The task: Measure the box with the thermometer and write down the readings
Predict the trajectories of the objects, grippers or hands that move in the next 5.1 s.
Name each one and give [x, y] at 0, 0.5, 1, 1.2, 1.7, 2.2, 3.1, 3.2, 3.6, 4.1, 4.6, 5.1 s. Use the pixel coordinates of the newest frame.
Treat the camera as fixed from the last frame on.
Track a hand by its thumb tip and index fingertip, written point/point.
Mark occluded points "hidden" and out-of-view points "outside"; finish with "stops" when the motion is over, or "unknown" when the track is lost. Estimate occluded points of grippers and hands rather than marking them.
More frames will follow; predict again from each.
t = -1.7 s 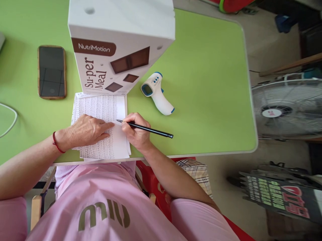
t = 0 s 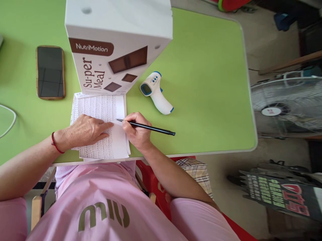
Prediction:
white NutriMotion Super Meal box: [117, 53] [117, 53] [110, 55] [115, 48] [107, 57] [100, 57] stops
black pen: [146, 127] [135, 109] [141, 104] [146, 100] stops
white and blue infrared thermometer: [156, 93] [156, 93] [156, 93] [156, 93] [156, 93] [148, 89] [113, 109] [113, 109] [114, 110] [114, 108] [165, 75] [152, 82]
left hand: [105, 132]/[109, 125] [90, 96]/[79, 94] [90, 98]/[80, 72] [96, 104]/[93, 74] [86, 98]/[68, 67] [82, 92]/[72, 65] [81, 89]/[82, 81] [81, 89]/[83, 80] [82, 88]/[83, 81] [82, 88]/[83, 81] stops
right hand: [124, 120]/[125, 125] [140, 101]/[126, 97] [125, 95]/[125, 69] [125, 101]/[133, 63] [127, 99]/[123, 71] [143, 98]/[150, 95] [104, 121]/[106, 120] [104, 121]/[106, 120] [105, 121]/[107, 121] [105, 120]/[107, 120] [141, 92]/[142, 89] [144, 91]/[151, 89]

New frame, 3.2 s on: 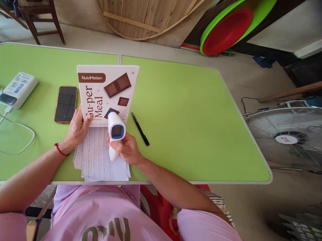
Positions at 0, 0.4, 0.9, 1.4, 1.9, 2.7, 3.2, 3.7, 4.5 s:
white NutriMotion Super Meal box: [107, 95] [107, 95] [106, 95] [107, 95] [106, 95] [115, 96] [122, 92] stops
black pen: [140, 129] [140, 129] [140, 129] [140, 129] [140, 129] [140, 129] [140, 129] [153, 143] [142, 155]
white and blue infrared thermometer: [116, 133] [117, 134] [116, 133] [156, 110] [151, 111] [147, 118] stops
left hand: [92, 116]/[94, 108] [92, 115]/[94, 109] [92, 115]/[93, 108] [93, 115]/[93, 108] [93, 116]/[94, 109] [94, 118]/[95, 110] [101, 123]/[86, 99] [102, 129]/[105, 123] [113, 153]/[115, 137]
right hand: [108, 143]/[110, 141] [109, 143]/[111, 143] [109, 142]/[111, 141] [139, 120]/[141, 118] [145, 117]/[152, 116] [119, 128]/[123, 107] [133, 121]/[134, 116] [147, 139]/[149, 123] [123, 147]/[123, 147]

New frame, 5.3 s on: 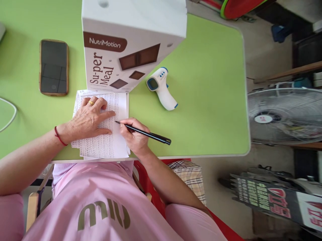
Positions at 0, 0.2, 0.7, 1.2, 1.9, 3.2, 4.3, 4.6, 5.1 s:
white NutriMotion Super Meal box: [128, 48] [128, 48] [128, 48] [128, 48] [128, 48] [128, 48] [128, 48] [120, 52] [122, 46]
black pen: [143, 132] [143, 131] [144, 131] [145, 132] [146, 132] [147, 131] [136, 108] [138, 99] [138, 99]
left hand: [110, 131]/[112, 114] [110, 130]/[112, 114] [111, 131]/[113, 114] [110, 130]/[112, 114] [109, 130]/[113, 114] [110, 131]/[113, 113] [97, 99]/[79, 68] [94, 98]/[86, 65] [94, 100]/[76, 67]
right hand: [121, 124]/[119, 126] [120, 125]/[119, 127] [121, 125]/[119, 126] [122, 124]/[121, 126] [122, 124]/[121, 126] [123, 123]/[122, 125] [146, 99]/[132, 95] [129, 93]/[129, 69] [133, 92]/[126, 75]

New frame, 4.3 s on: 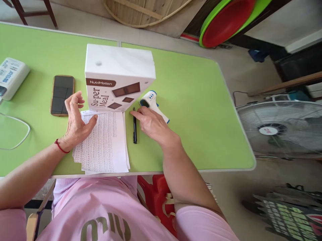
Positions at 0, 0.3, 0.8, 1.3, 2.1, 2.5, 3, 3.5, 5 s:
white NutriMotion Super Meal box: [118, 82] [117, 84] [117, 84] [109, 85] [108, 84] [109, 85] [109, 85] [109, 85] [110, 83]
white and blue infrared thermometer: [153, 105] [153, 105] [153, 105] [149, 105] [121, 123] [120, 124] [120, 124] [120, 124] [146, 113]
left hand: [100, 118]/[85, 96] [97, 116]/[91, 92] [97, 120]/[84, 96] [94, 114]/[86, 92] [93, 112]/[87, 93] [93, 113]/[88, 93] [94, 113]/[88, 92] [94, 112]/[88, 92] [93, 112]/[93, 98]
right hand: [143, 116]/[131, 113] [127, 112]/[126, 94] [130, 112]/[123, 99] [144, 112]/[149, 108] [113, 134]/[117, 135] [110, 133]/[113, 132] [109, 134]/[114, 134] [108, 132]/[113, 132] [122, 124]/[125, 98]

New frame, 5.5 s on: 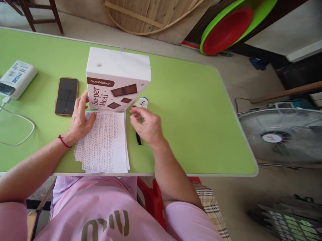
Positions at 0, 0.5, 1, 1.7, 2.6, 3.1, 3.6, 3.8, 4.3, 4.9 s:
white NutriMotion Super Meal box: [116, 83] [122, 87] stops
black pen: [137, 135] [138, 128] [153, 151] [144, 151] [142, 151] [143, 150] stops
left hand: [99, 114]/[92, 92] [106, 126]/[109, 121] [115, 153]/[119, 133] [114, 150]/[119, 132] stops
right hand: [130, 117]/[127, 111] [140, 132]/[132, 125] [151, 144]/[144, 134] [125, 142]/[126, 144] [123, 142]/[123, 145] [124, 142]/[124, 145] stops

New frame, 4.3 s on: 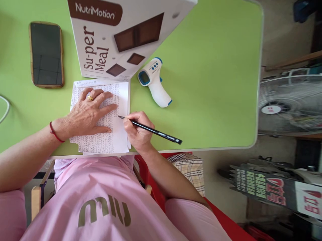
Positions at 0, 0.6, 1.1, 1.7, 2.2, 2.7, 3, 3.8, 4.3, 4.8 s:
white NutriMotion Super Meal box: [125, 33] [125, 33] [125, 33] [125, 33] [125, 33] [117, 18] hidden [97, 24] stops
black pen: [150, 129] [148, 129] [150, 129] [150, 116] [123, 113] stops
white and blue infrared thermometer: [154, 82] [154, 82] [154, 82] [154, 82] [154, 82] [154, 82] [154, 82] [146, 81] [116, 100] [114, 99]
left hand: [110, 129]/[117, 109] [110, 128]/[117, 109] [110, 129]/[117, 109] [108, 130]/[114, 108] [86, 88]/[75, 66] [94, 91]/[78, 49] [100, 103]/[59, 38] [90, 85]/[61, 38] [90, 84]/[65, 42] [90, 87]/[65, 45]
right hand: [126, 119]/[126, 122] [125, 119]/[126, 123] [126, 119]/[127, 123] [137, 101]/[130, 96] [126, 100]/[113, 99] [122, 98]/[139, 58] [123, 104]/[156, 52] [138, 89]/[145, 82] [112, 118]/[110, 108] [109, 117]/[107, 110]

